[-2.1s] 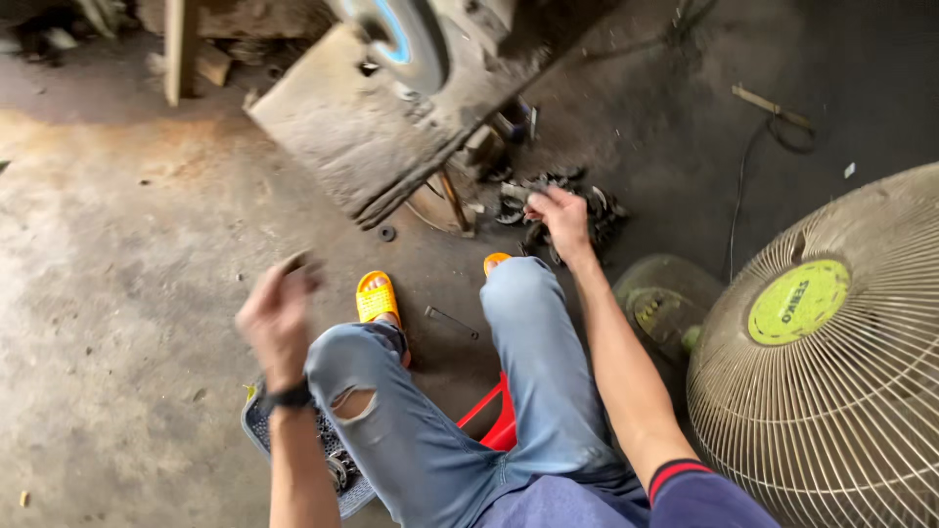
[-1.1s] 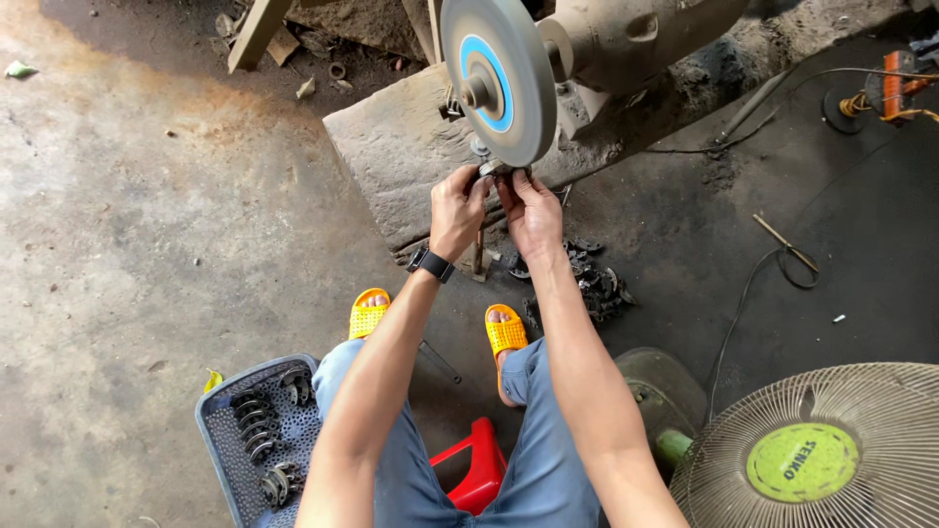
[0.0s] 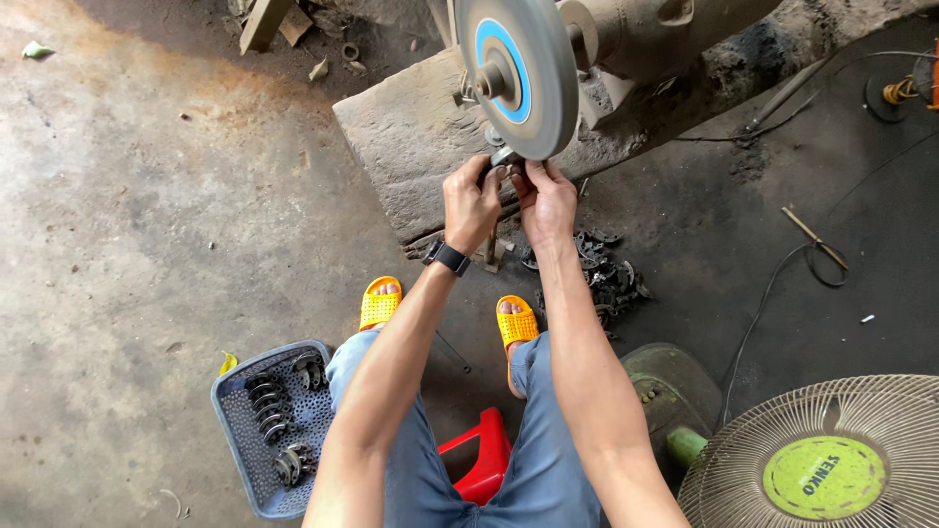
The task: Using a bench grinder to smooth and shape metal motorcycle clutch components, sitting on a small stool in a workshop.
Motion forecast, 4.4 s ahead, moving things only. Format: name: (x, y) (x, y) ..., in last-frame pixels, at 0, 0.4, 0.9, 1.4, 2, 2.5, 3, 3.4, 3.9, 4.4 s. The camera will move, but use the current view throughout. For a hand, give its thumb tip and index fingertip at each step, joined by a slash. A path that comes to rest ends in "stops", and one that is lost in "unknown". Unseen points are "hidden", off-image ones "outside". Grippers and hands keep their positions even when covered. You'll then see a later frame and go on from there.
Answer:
left hand: (502, 173)/(498, 175) (508, 172)/(505, 174) (510, 173)/(506, 173) (518, 166)/(516, 168) (501, 177)/(497, 172) (492, 176)/(490, 170) (485, 182)/(485, 178) (493, 190)/(492, 182) (495, 180)/(494, 171) (489, 179)/(489, 173)
right hand: (532, 159)/(531, 158) (536, 159)/(533, 158) (537, 159)/(535, 157) (551, 155)/(546, 155) (528, 158)/(527, 156) (521, 157)/(520, 154) (512, 161)/(507, 159) (518, 164)/(515, 158) (521, 161)/(517, 158) (514, 157)/(510, 157)

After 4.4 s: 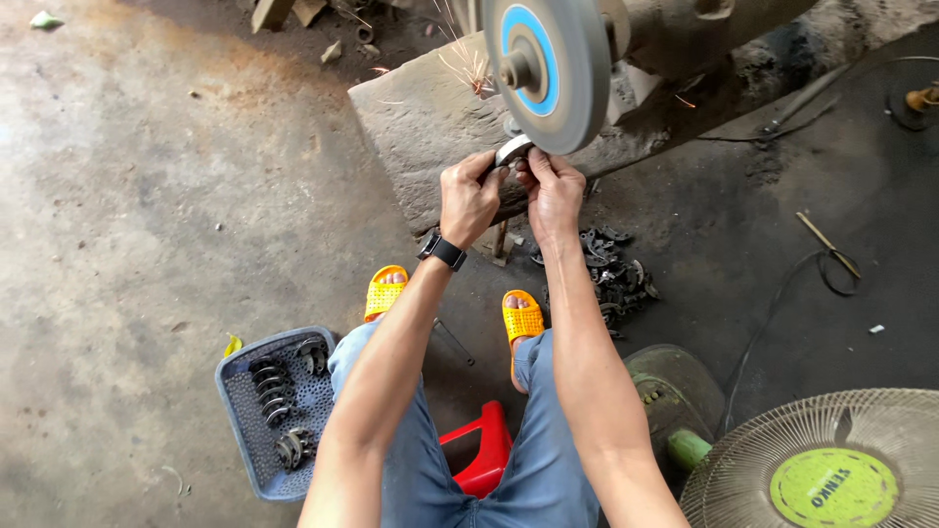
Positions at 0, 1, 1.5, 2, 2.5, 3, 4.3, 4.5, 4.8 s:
left hand: (507, 171)/(506, 165) (505, 190)/(505, 178) (497, 181)/(500, 167) (497, 180)/(497, 174) (506, 173)/(506, 168) (495, 177)/(496, 165) (499, 189)/(502, 176) stops

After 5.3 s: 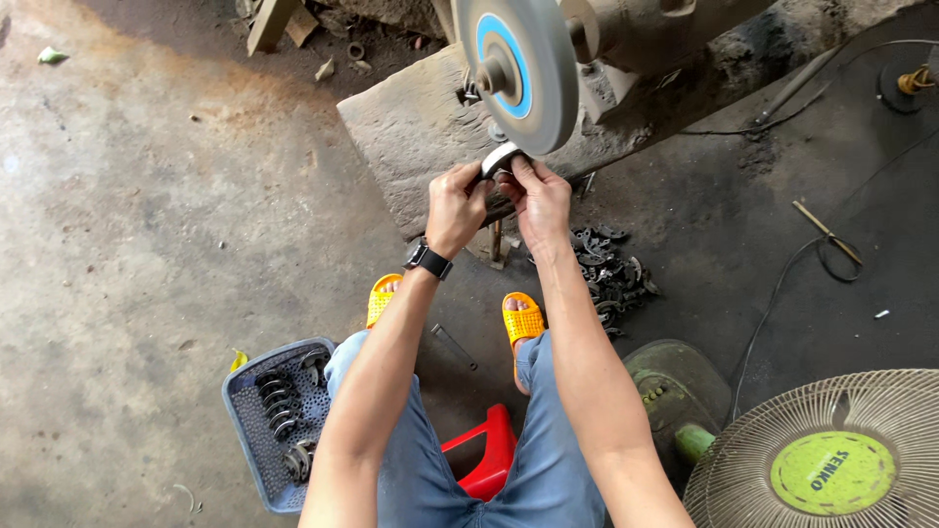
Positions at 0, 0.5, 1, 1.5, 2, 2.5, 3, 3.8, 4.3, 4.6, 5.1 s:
curved metal clutch shoe: (499, 158) (501, 154) (494, 162) (508, 157) (526, 159) (529, 159) (503, 167) (530, 157) (515, 164) (509, 162) (502, 163)
left hand: (491, 187)/(492, 175) (496, 175)/(497, 169) (480, 185)/(471, 168) (506, 173)/(506, 167) (525, 172)/(527, 166) (529, 168)/(531, 161) (489, 187)/(486, 175) (532, 164)/(533, 159) (513, 185)/(514, 173) (506, 187)/(504, 172) (490, 188)/(490, 174)
right hand: (516, 161)/(512, 162) (525, 154)/(522, 157) (510, 165)/(509, 162) (535, 153)/(534, 152) (556, 149)/(549, 150) (559, 145)/(554, 148) (521, 169)/(517, 167) (563, 147)/(555, 152) (535, 153)/(528, 160) (530, 151)/(522, 154) (520, 164)/(517, 165)

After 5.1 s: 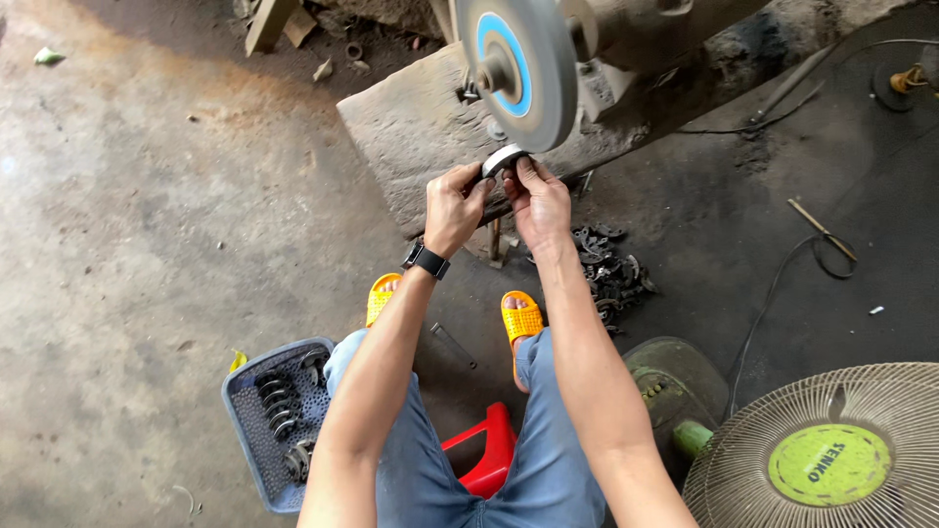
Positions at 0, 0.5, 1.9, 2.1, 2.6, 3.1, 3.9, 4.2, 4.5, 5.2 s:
curved metal clutch shoe: (503, 158) (504, 149) (489, 149) (496, 147) (478, 155) (488, 148) (486, 147) (470, 160) (524, 159) (522, 161)
left hand: (491, 184)/(491, 169) (498, 167)/(497, 158) (473, 175)/(475, 161) (486, 169)/(486, 159) (462, 183)/(461, 168) (473, 178)/(474, 162) (475, 168)/(472, 158) (456, 186)/(453, 171) (523, 176)/(524, 166) (521, 176)/(521, 166)
right hand: (521, 160)/(518, 160) (527, 152)/(523, 154) (504, 150)/(501, 152) (516, 149)/(513, 151) (493, 158)/(490, 158) (503, 153)/(500, 155) (503, 150)/(501, 151) (486, 163)/(483, 160) (553, 153)/(550, 155) (546, 146)/(545, 152)

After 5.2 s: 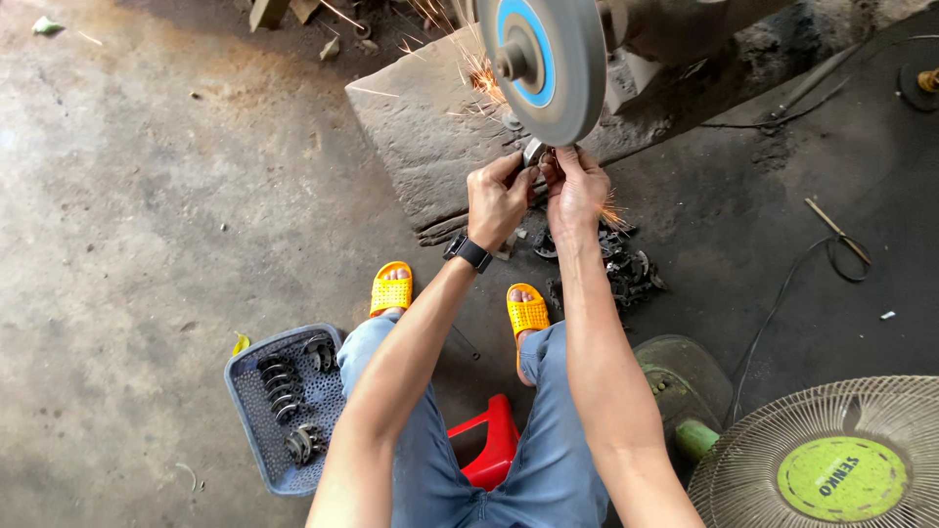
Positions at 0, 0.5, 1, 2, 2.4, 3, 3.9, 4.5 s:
curved metal clutch shoe: (534, 153) (520, 155) (531, 149) (526, 147) (528, 144) (511, 154) (505, 142) (488, 149)
left hand: (533, 169)/(533, 158) (504, 175)/(500, 158) (531, 163)/(528, 157) (518, 163)/(514, 150) (527, 164)/(523, 155) (505, 185)/(504, 171) (493, 168)/(496, 156) (469, 177)/(469, 161)
right hand: (560, 138)/(558, 144) (539, 156)/(538, 155) (562, 140)/(560, 141) (552, 146)/(549, 146) (554, 139)/(552, 138) (527, 150)/(524, 150) (524, 145)/(519, 144) (500, 153)/(500, 148)

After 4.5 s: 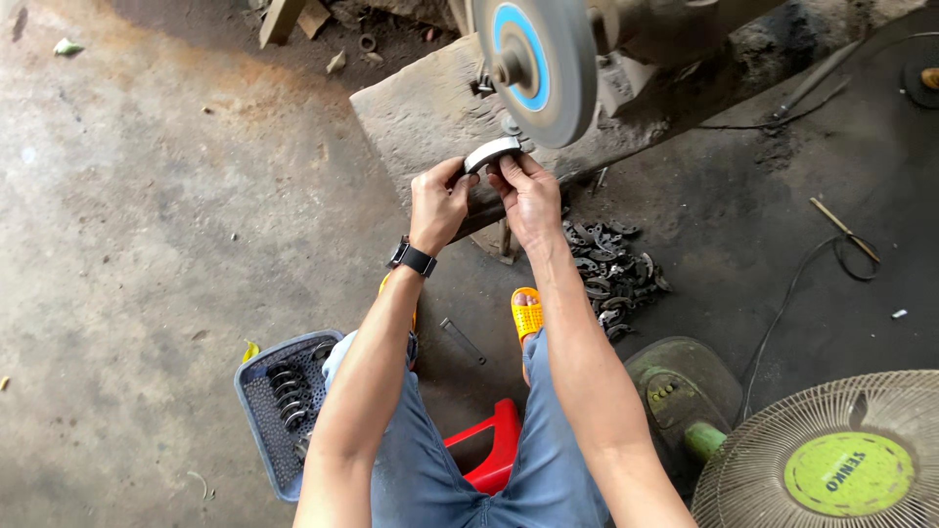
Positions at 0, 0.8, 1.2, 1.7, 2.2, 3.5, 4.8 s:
curved metal clutch shoe: (491, 153) (493, 144) (548, 159) (529, 154) (511, 162) (528, 157) (387, 381)
left hand: (473, 179)/(473, 164) (478, 172)/(479, 161) (528, 166)/(531, 165) (518, 170)/(524, 170) (504, 196)/(512, 189) (513, 179)/(511, 164) (416, 421)/(403, 401)
right hand: (503, 155)/(503, 152) (507, 147)/(505, 148) (559, 168)/(555, 171) (549, 155)/(546, 158) (522, 156)/(522, 157) (547, 158)/(546, 154) (456, 344)/(447, 342)

